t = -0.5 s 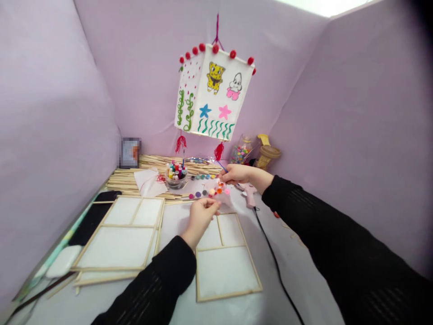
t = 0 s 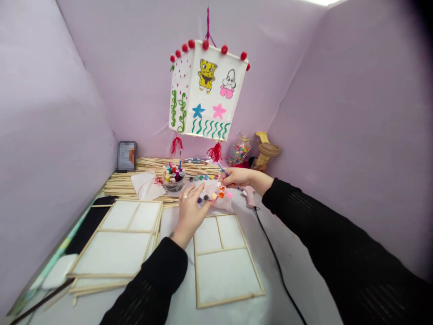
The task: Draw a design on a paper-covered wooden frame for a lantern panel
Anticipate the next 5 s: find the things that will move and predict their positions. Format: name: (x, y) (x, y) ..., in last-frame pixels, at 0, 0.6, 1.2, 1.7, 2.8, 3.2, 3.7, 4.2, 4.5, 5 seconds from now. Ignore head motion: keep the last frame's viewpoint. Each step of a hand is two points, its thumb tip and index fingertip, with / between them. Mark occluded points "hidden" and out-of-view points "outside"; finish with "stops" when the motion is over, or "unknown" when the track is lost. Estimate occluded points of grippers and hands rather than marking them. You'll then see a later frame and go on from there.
strip of small paint pots: (214, 196) (221, 194) (221, 194) (215, 203) (213, 201) (213, 201) (213, 201) (214, 196) (212, 197) (204, 201)
thin blue paintbrush: (224, 171) (228, 171) (231, 171) (246, 160) (223, 191) (233, 167) (252, 181) (245, 183) (247, 180) (253, 179)
pink-stained tissue: (222, 204) (222, 204) (223, 204) (230, 173) (215, 202) (225, 178) (221, 186) stops
left hand: (210, 202)/(204, 186) (199, 202)/(198, 191) (206, 203)/(210, 196) (199, 207)/(203, 207) (211, 197)/(211, 188) (191, 195)/(194, 178) (199, 190)/(198, 180) (212, 200)/(213, 202) (206, 198)/(206, 201) (208, 211)/(215, 205)
right hand: (223, 188)/(223, 185) (226, 187)/(227, 184) (228, 187)/(228, 185) (237, 168)/(240, 167) (218, 195)/(216, 198) (231, 168)/(227, 166) (244, 177)/(240, 181) (239, 184)/(235, 186) (240, 182)/(237, 184) (247, 178)/(244, 180)

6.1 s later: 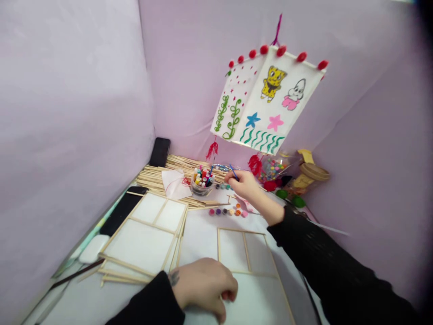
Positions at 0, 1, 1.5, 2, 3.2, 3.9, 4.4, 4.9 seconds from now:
thin blue paintbrush: (234, 172) (206, 166) hidden hidden (210, 233) stops
short dark pencil: hidden hidden hidden hidden (153, 223) (157, 220) (250, 244) (258, 235)
left hand: outside/(229, 305) (234, 323)/(231, 307) outside/(225, 319) outside/(224, 317) (190, 221)/(194, 220) (156, 224)/(153, 230) (242, 260)/(239, 270) (218, 270)/(225, 257)
right hand: (231, 181)/(225, 183) (204, 169)/(204, 170) (200, 171)/(204, 168) unknown

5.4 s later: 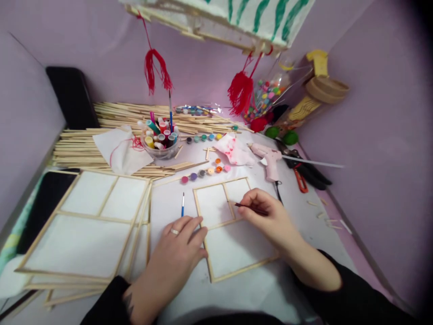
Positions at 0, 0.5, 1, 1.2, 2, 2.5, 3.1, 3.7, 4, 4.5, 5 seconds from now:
short dark pencil: (239, 205) (244, 196) (247, 194) (246, 195) (250, 195) (250, 196) (243, 200) (232, 207) (220, 203) (222, 208) (218, 211)
right hand: (239, 208)/(244, 208) (248, 200)/(252, 200) (251, 198)/(256, 197) (251, 198)/(256, 198) (255, 197)/(260, 199) (254, 199)/(259, 200) (247, 202)/(252, 204) (236, 208)/(244, 209) (220, 208)/(226, 210) (218, 209)/(223, 214) (215, 211)/(219, 215)

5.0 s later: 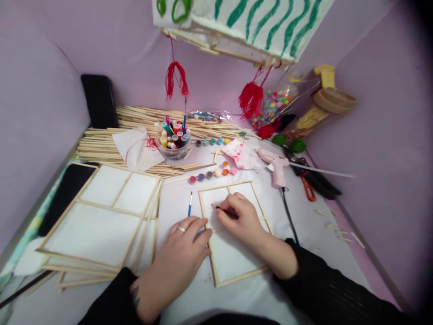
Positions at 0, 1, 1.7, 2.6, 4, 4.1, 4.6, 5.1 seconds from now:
short dark pencil: (224, 210) (226, 217) (233, 217) (227, 208) (228, 216) (230, 217) (238, 213) (229, 209)
right hand: (222, 210)/(226, 215) (221, 217)/(225, 222) (229, 217)/(234, 223) (223, 209)/(227, 213) (225, 218)/(228, 221) (226, 219)/(230, 222) (233, 213)/(241, 219) (224, 210)/(228, 214)

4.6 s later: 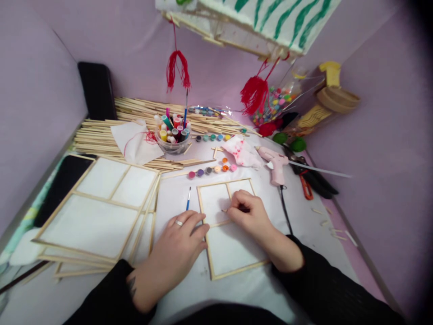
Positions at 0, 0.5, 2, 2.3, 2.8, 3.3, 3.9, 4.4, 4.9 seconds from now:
short dark pencil: (235, 209) (227, 205) (237, 204) (239, 209) (235, 215) (222, 204) (225, 214) (259, 181) (225, 148)
left hand: (201, 240)/(208, 229) (202, 239)/(208, 229) (202, 238)/(208, 229) (202, 239)/(209, 229) (202, 239)/(208, 229) (202, 239)/(208, 229) (202, 239)/(209, 229) (201, 239)/(208, 230) (193, 230)/(195, 230)
right hand: (231, 209)/(239, 215) (222, 206)/(226, 210) (233, 205)/(238, 209) (235, 209)/(241, 214) (229, 212)/(236, 218) (218, 205)/(222, 209) (222, 216)/(227, 220) (268, 183)/(268, 189) (224, 154)/(224, 149)

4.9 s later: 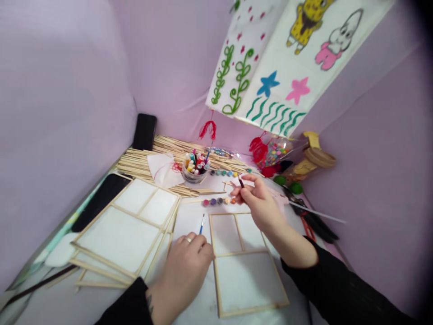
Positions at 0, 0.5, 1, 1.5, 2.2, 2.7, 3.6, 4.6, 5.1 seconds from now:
short dark pencil: (241, 182) (203, 147) hidden hidden hidden hidden hidden hidden hidden
red marker: hidden hidden hidden (199, 167) (203, 156) (208, 202) (298, 223) (239, 232) (236, 232)
left hand: (207, 254)/(209, 255) (198, 254)/(194, 250) (198, 254)/(194, 248) (195, 249)/(194, 249) (194, 248)/(194, 249) (189, 233)/(182, 214) (220, 251)/(217, 257) (222, 265)/(221, 261) (225, 265)/(222, 261)
right hand: (240, 187)/(239, 183) (197, 151)/(197, 151) (221, 184)/(217, 185) (204, 168)/(198, 169) (206, 150)/(204, 152) (222, 191)/(214, 191) (298, 218)/(294, 219) (234, 233)/(230, 227) (234, 234)/(228, 228)

